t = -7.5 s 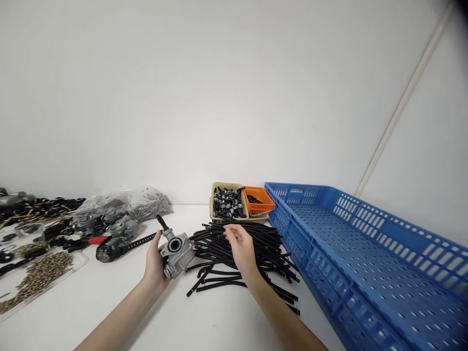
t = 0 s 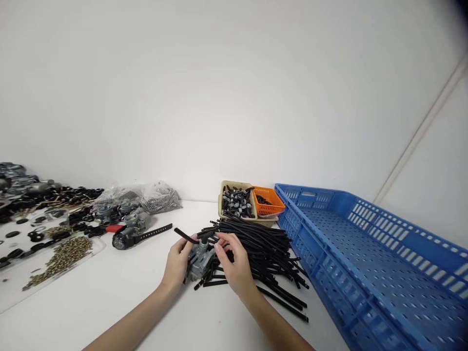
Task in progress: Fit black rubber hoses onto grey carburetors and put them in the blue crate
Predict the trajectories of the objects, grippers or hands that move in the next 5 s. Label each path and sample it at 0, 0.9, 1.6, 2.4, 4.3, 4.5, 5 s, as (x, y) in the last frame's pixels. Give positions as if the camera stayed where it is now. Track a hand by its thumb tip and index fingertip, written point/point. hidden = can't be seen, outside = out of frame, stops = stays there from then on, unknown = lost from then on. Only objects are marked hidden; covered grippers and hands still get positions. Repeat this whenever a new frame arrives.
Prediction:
grey carburetor: (203, 260) (201, 256) (192, 249) (191, 249) (197, 266) (203, 290) (201, 294)
black rubber hose: (190, 239) (193, 261) (188, 249) (187, 253) (200, 280) (201, 309) (197, 317)
left hand: (198, 237)/(199, 243) (199, 234)/(199, 245) (181, 226)/(188, 237) (180, 227)/(186, 235) (199, 235)/(204, 250) (206, 241)/(212, 265) (209, 247)/(214, 268)
right hand: (218, 246)/(215, 236) (191, 288)/(178, 283) (212, 263)/(198, 264) (207, 261)/(201, 275) (207, 252)/(210, 230) (211, 244)/(204, 237) (207, 253)/(203, 252)

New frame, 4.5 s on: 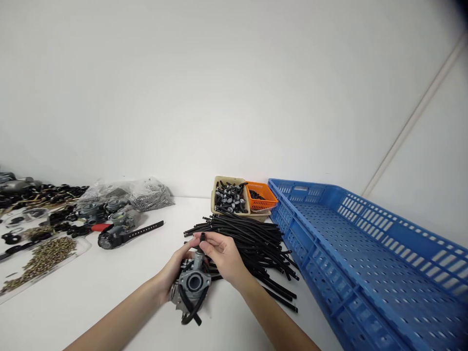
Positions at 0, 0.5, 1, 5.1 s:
grey carburetor: (192, 287) (190, 291) (190, 285) (292, 200)
black rubber hose: (190, 306) (186, 315) (185, 304) hidden
right hand: (200, 241)/(194, 234) (197, 250)/(193, 249) (216, 235)/(205, 222) (289, 207)/(289, 200)

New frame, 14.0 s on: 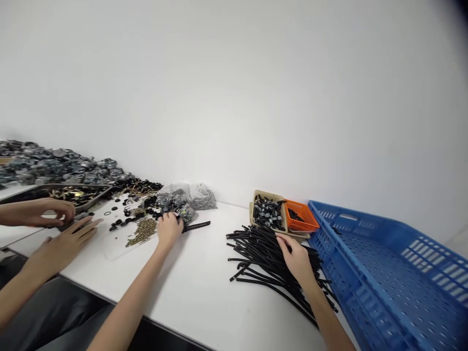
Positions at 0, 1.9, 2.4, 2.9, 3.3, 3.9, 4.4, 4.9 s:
grey carburetor: (183, 214) (249, 308) stops
black wristwatch: (186, 228) (183, 235) (183, 235) (201, 224) stops
metal cap with black rubber sleeve: hidden hidden hidden hidden hidden hidden (275, 261) (276, 248)
left hand: (182, 217)/(177, 215) (250, 314)/(246, 301) (170, 251)/(170, 253) (211, 229)/(204, 239) (251, 211)/(251, 207) (265, 208)/(263, 208) (274, 250)/(263, 258) (242, 326)/(237, 268)
right hand: (281, 239)/(276, 235) (275, 253)/(268, 251) (273, 254)/(266, 252) (273, 254)/(266, 252) (273, 254)/(267, 253) (275, 252)/(269, 248) (269, 260)/(266, 253) (274, 252)/(270, 246)

